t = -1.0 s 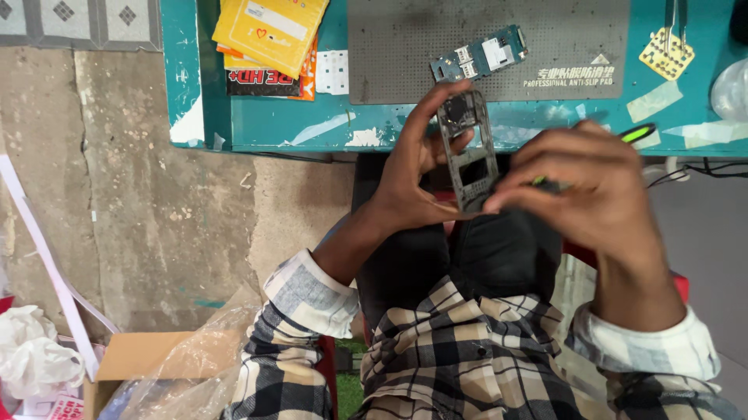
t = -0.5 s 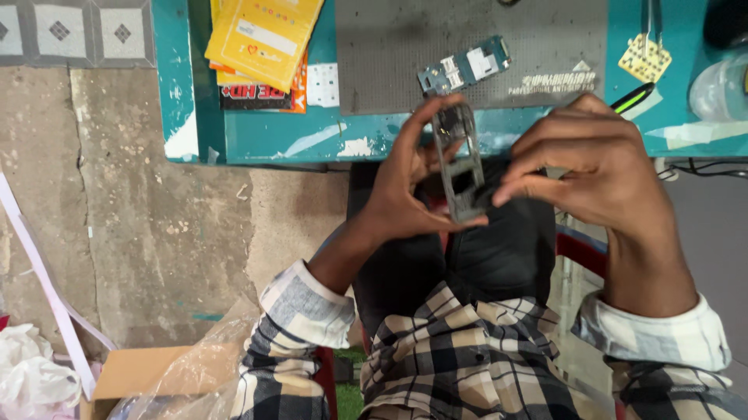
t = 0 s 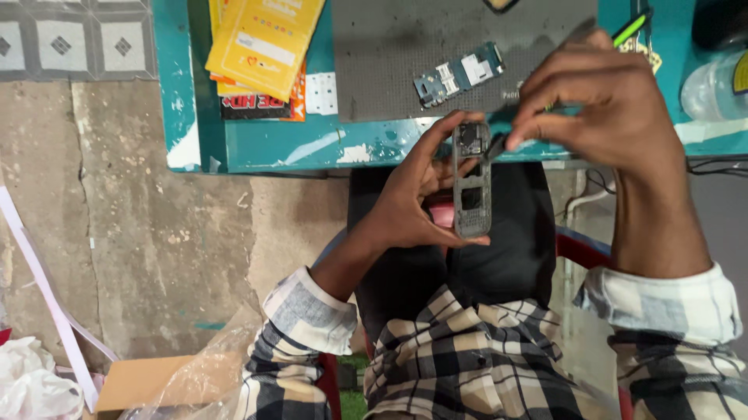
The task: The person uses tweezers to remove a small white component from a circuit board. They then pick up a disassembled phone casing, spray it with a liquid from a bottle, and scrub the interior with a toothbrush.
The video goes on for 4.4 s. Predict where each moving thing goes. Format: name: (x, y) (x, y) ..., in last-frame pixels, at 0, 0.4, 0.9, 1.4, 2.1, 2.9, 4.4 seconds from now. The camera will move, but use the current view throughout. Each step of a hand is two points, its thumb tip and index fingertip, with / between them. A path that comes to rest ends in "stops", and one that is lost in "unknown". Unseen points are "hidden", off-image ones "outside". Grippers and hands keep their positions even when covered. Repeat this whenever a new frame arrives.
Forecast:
gray phone casing: (472, 180) (455, 171) (471, 190) (462, 169) (465, 165) (454, 161) (462, 158)
black and green toothbrush: (563, 89) (575, 93) (545, 114) (556, 139) (549, 149) (536, 144) (530, 138)
left hand: (479, 240)/(454, 116) (468, 243)/(447, 111) (473, 254)/(466, 127) (477, 233)/(442, 111) (483, 222)/(445, 110) (480, 215)/(435, 107) (482, 213)/(443, 105)
right hand: (507, 153)/(518, 152) (519, 164)/(525, 146) (503, 187)/(504, 171) (496, 170)/(509, 149) (484, 161)/(498, 149) (471, 158)/(490, 146) (476, 150)/(496, 135)

